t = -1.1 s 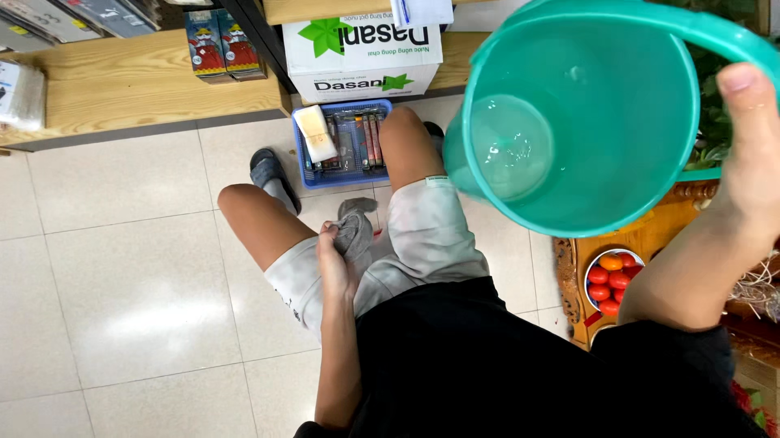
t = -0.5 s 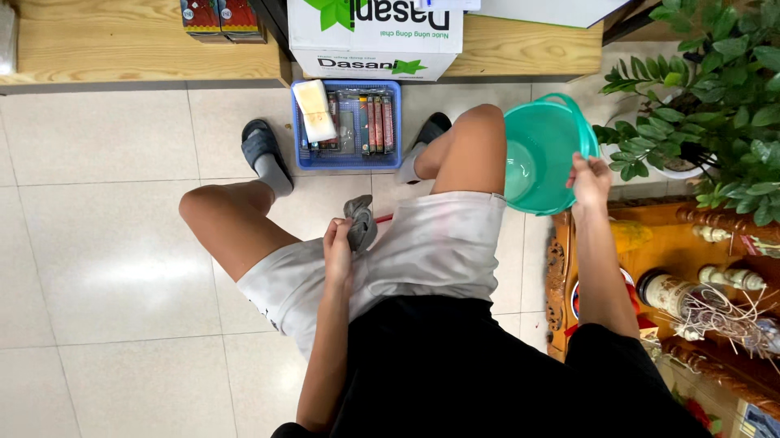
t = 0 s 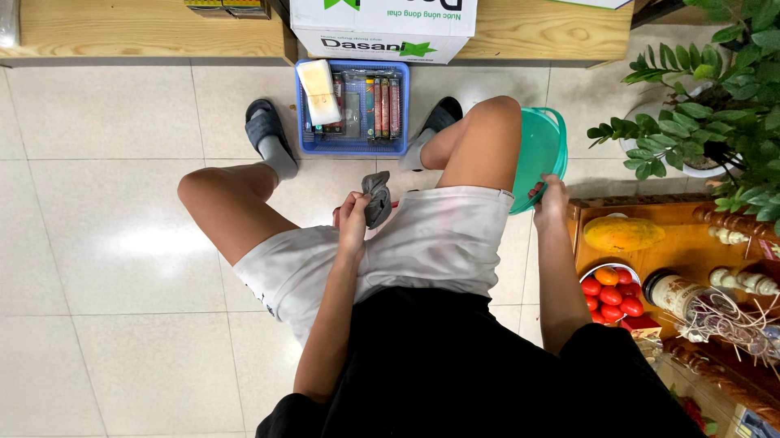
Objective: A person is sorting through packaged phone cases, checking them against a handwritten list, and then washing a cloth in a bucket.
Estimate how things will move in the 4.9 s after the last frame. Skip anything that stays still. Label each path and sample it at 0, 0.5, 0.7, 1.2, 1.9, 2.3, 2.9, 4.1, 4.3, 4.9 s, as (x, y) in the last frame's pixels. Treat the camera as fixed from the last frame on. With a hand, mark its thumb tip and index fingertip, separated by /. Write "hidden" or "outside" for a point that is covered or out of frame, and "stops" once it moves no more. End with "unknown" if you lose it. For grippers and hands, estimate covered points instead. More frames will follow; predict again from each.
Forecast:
green plastic bucket: (534, 158) (542, 139) (545, 142) (533, 139) stops
gray cloth: (377, 198) (380, 200) (380, 199) (380, 202) (528, 203) (572, 197) (531, 209) (507, 180) (508, 190) (509, 191)
left hand: (368, 197)/(366, 206) (374, 196)/(371, 203) (373, 194)/(371, 202) (360, 188)/(364, 199) (502, 197)/(494, 199) (504, 186)/(504, 194) (532, 188)/(528, 174) (485, 141)/(482, 125) (488, 145)/(481, 133) (515, 136)/(510, 126)
right hand: (543, 172)/(545, 176) (556, 151)/(557, 152) (546, 164)/(552, 159) (563, 192)/(580, 187) (557, 202)/(566, 196) (633, 219)/(634, 222) (546, 232)/(538, 228) (506, 208)/(525, 203) (508, 213)/(522, 212) (513, 208)/(516, 207)

